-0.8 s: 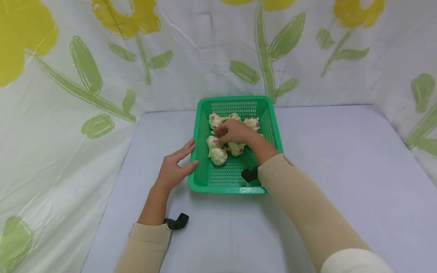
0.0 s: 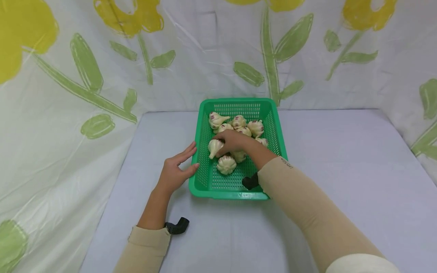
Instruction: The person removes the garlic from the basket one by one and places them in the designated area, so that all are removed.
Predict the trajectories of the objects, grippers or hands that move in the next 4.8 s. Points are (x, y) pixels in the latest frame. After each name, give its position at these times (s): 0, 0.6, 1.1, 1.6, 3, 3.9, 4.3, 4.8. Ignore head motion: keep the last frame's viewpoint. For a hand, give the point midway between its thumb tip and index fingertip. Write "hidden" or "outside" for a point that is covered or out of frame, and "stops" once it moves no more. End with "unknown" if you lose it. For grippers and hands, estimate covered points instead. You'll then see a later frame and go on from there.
white garlic bulb with purple marks: (215, 147) (214, 144) (215, 140) (219, 123) (312, 102) (303, 127) (300, 129) (296, 128)
right hand: (211, 146) (209, 145) (209, 139) (213, 122) (306, 100) (300, 125) (296, 125) (293, 125)

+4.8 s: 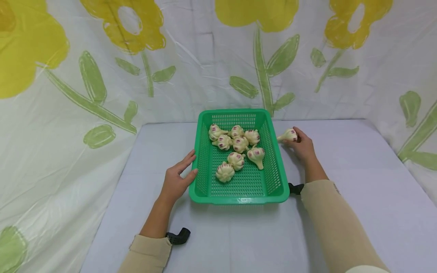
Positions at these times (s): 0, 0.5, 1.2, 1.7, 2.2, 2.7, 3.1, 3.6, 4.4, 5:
white garlic bulb with purple marks: (290, 136) (289, 136) (291, 142) (292, 143) stops
right hand: (287, 133) (287, 132) (289, 138) (288, 138) (288, 137) (288, 138) (289, 138) (291, 132) (267, 122) (231, 140)

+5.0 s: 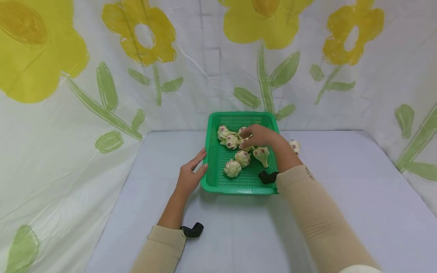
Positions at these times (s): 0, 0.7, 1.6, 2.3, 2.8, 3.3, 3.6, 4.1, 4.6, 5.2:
white garlic bulb with purple marks: (242, 159) (242, 159) (243, 158) (242, 157) (238, 153) (235, 146) (238, 140) (243, 123) (259, 111) (300, 111)
right hand: (238, 141) (236, 150) (237, 159) (241, 160) (235, 156) (234, 148) (234, 139) (240, 119) (256, 108) (297, 109)

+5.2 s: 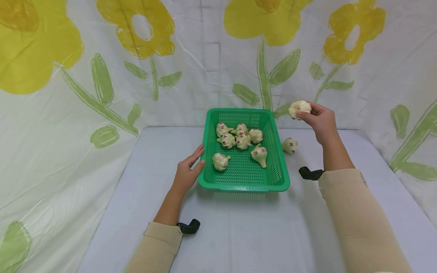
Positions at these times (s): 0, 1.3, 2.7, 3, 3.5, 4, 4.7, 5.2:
white garlic bulb with purple marks: (299, 110) (311, 142) (309, 147) stops
right hand: (296, 108) (309, 139) (306, 145) stops

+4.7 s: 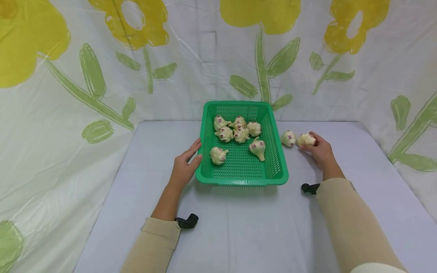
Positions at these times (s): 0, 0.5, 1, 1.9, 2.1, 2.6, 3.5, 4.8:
right hand: (303, 139) (304, 138) (303, 124) (239, 128) (228, 134) (216, 144) (214, 153) (215, 154)

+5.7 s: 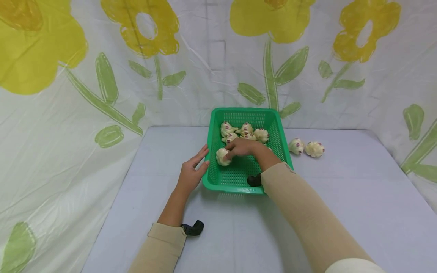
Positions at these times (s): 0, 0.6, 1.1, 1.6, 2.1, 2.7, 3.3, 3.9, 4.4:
white garlic bulb with purple marks: (223, 157) (223, 153) (225, 144) (251, 124) (285, 116) (319, 120) (334, 144) (333, 149) (333, 150)
right hand: (221, 156) (219, 151) (223, 141) (250, 120) (284, 112) (319, 116) (336, 140) (335, 146) (334, 147)

